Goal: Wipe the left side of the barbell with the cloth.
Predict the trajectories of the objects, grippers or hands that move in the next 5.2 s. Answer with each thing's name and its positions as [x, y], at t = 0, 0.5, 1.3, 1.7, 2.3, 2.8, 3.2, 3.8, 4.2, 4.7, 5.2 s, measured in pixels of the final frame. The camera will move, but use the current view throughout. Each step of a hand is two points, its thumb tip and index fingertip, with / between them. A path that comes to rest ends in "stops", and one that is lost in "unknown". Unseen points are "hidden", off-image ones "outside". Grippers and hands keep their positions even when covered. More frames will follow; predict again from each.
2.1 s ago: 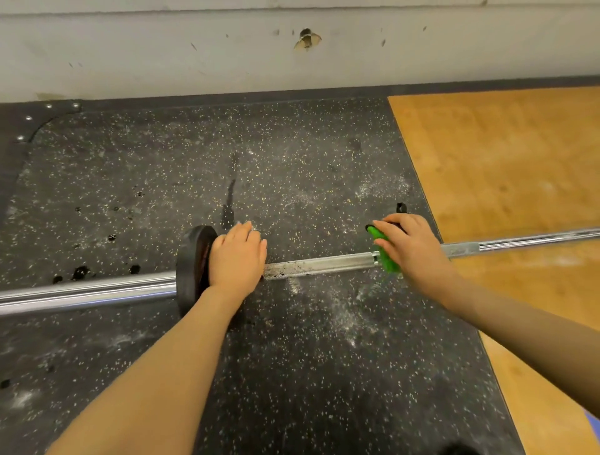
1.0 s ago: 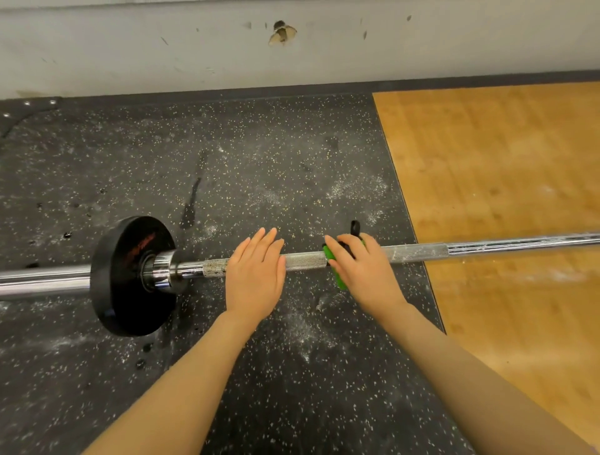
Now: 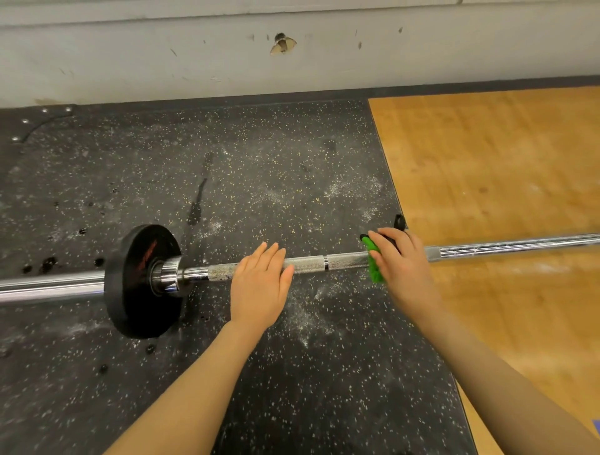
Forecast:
green and black cleaning brush: [381, 253] [371, 291] [348, 302] [377, 296] [377, 240] [323, 237] [342, 223] [336, 216] [342, 212] [307, 188] [331, 184]
steel barbell with black plates: [548, 243] [573, 277] [576, 281] [570, 277] [547, 232] [517, 216] [507, 209] [503, 203] [500, 197] [492, 176] [489, 170]
left hand: [288, 262]/[280, 253] [287, 271]/[277, 255] [285, 283]/[277, 264] [284, 278]/[280, 262] [283, 215]/[273, 203] [277, 253]/[273, 222] [276, 241]/[274, 214] [277, 227]/[274, 205] [278, 217]/[275, 195] [279, 178]/[279, 164] [281, 179]/[279, 164]
right hand: [373, 249]/[373, 233] [364, 287]/[363, 268] [342, 298]/[343, 287] [369, 291]/[368, 277] [369, 235]/[369, 220] [317, 236]/[317, 221] [334, 222]/[335, 207] [332, 218]/[330, 201] [335, 210]/[336, 194] [301, 188]/[301, 174] [325, 180]/[327, 170]

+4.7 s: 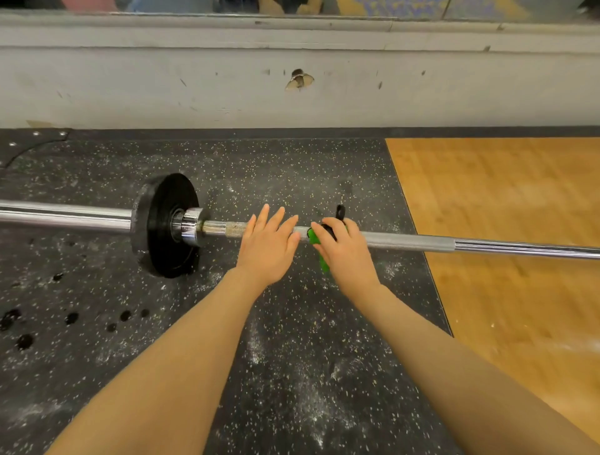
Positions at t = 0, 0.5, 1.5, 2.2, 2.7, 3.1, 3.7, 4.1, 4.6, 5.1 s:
green and black cleaning brush: [325, 241] [354, 238] [435, 262] [446, 275] [449, 280] [430, 289] [408, 311] [448, 321] [415, 327] [464, 336]
steel barbell with black plates: [561, 251] [556, 244] outside outside outside outside outside outside outside outside
left hand: [295, 229]/[294, 211] [297, 230]/[294, 211] [367, 261]/[356, 234] [380, 275]/[370, 258] [381, 281]/[370, 264] [383, 299]/[371, 276] [374, 301]/[352, 287] [378, 310]/[355, 297] [379, 319]/[357, 303] [381, 333]/[360, 312]
right hand: [319, 241]/[319, 224] [347, 233]/[349, 221] [427, 258]/[427, 244] [438, 265]/[435, 259] [445, 269]/[441, 263] [425, 280]/[422, 273] [402, 302]/[397, 289] [441, 310]/[436, 297] [413, 316]/[408, 304] [464, 324]/[451, 309]

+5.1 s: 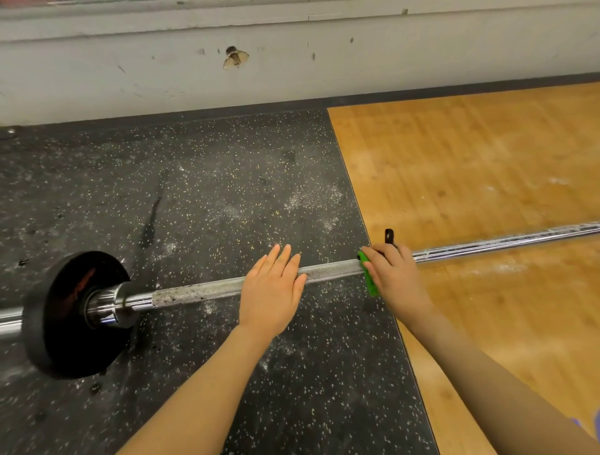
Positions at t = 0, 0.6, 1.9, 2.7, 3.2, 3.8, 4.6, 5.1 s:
green and black cleaning brush: [373, 266] [329, 297] [385, 305] [385, 313] [387, 308] [416, 272] [499, 289] [474, 249]
steel barbell with black plates: [511, 241] [523, 261] [540, 286] [542, 288] [536, 282] [553, 257] [537, 257] [543, 253]
left hand: [302, 271]/[293, 259] [292, 290]/[281, 281] [296, 317]/[287, 304] [296, 314]/[291, 309] [300, 313]/[294, 300] [298, 281]/[294, 273] [386, 303]/[387, 277] [387, 281]/[380, 267]
right hand: [368, 254]/[367, 248] [321, 289]/[321, 277] [379, 296]/[375, 282] [376, 297]/[373, 295] [378, 299]/[377, 287] [409, 263]/[408, 252] [483, 271]/[492, 268] [466, 238]/[460, 234]

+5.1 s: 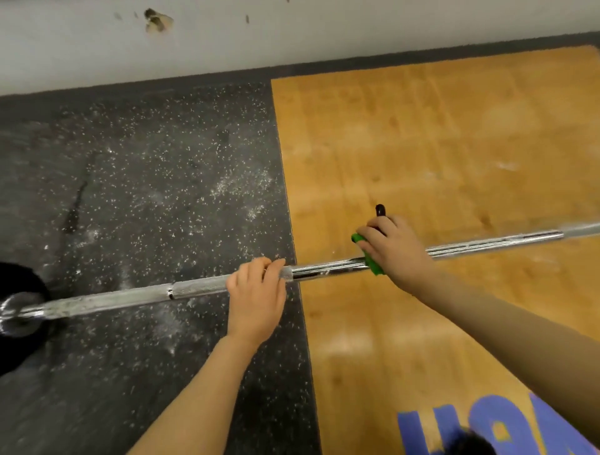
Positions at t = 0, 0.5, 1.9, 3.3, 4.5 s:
green and black cleaning brush: [371, 246] [379, 261] [324, 272] [373, 262] [345, 307]
steel barbell with black plates: [431, 253] [447, 251] [422, 257] [440, 257] [457, 310]
left hand: [280, 278]/[279, 262] [288, 276]/[282, 262] [283, 274]/[281, 264] [284, 275]/[280, 265] [275, 303]/[268, 290]
right hand: [361, 236]/[364, 230] [373, 257]/[367, 256] [316, 269]/[320, 261] [365, 254]/[367, 249] [336, 297]/[335, 287]

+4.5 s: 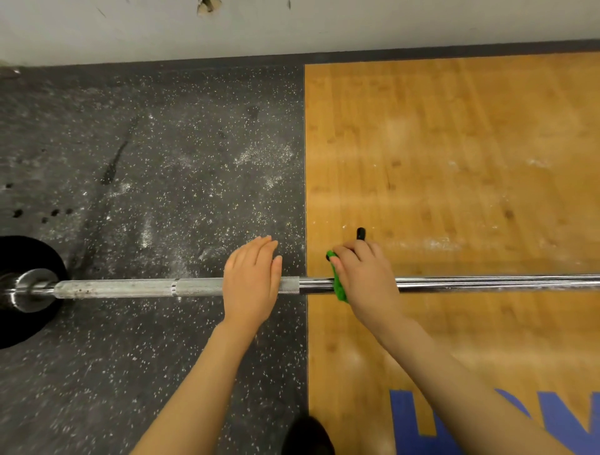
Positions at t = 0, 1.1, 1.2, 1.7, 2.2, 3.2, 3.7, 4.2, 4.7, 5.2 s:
green and black cleaning brush: [344, 268] [323, 287] [327, 288] [335, 283] [308, 332] [327, 320] [352, 256] [359, 221] [316, 207] [382, 206]
steel barbell with black plates: [459, 283] [457, 287] [457, 288] [465, 310] [458, 341] [466, 327] [460, 276] [454, 222] [437, 207] [443, 206]
left hand: [276, 255]/[272, 246] [275, 263]/[272, 254] [274, 265]/[272, 257] [271, 289]/[270, 282] [264, 298]/[260, 287] [266, 286]/[265, 274] [270, 226]/[267, 217] [282, 206]/[278, 201] [284, 193]/[279, 191] [321, 193]/[316, 184]
right hand: [335, 254]/[337, 251] [312, 274]/[317, 274] [317, 276]/[321, 273] [325, 266]/[328, 261] [297, 321]/[299, 313] [318, 303]/[323, 307] [342, 240]/[344, 232] [349, 208]/[352, 197] [305, 199]/[312, 194] [373, 195]/[378, 189]

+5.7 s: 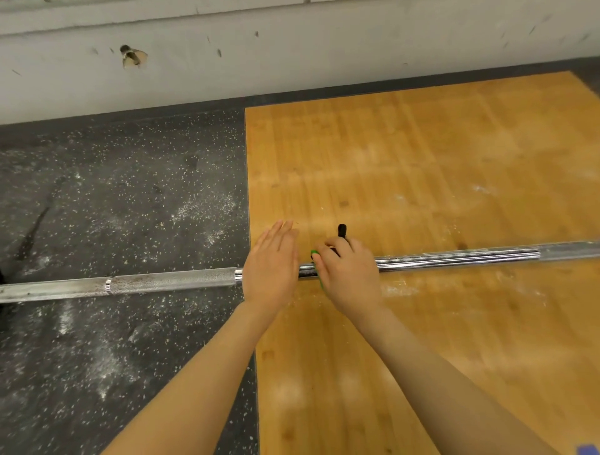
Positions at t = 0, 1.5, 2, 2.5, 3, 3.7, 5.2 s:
green and black cleaning brush: [328, 260] [405, 281] [395, 313] [360, 314] [424, 313] [428, 329] [408, 425]
steel barbell with black plates: [392, 264] [398, 287] [404, 319] [401, 313] [400, 316] [405, 328] [445, 421]
left hand: [292, 246]/[291, 234] [308, 284]/[295, 278] [309, 302]/[303, 294] [308, 297]/[300, 294] [309, 301]/[301, 294] [305, 316]/[301, 305] [304, 417]/[292, 400]
right hand: [318, 251]/[323, 251] [401, 267]/[398, 258] [388, 298]/[385, 293] [352, 299]/[356, 302] [419, 293]/[417, 296] [421, 310]/[413, 306] [398, 402]/[405, 411]

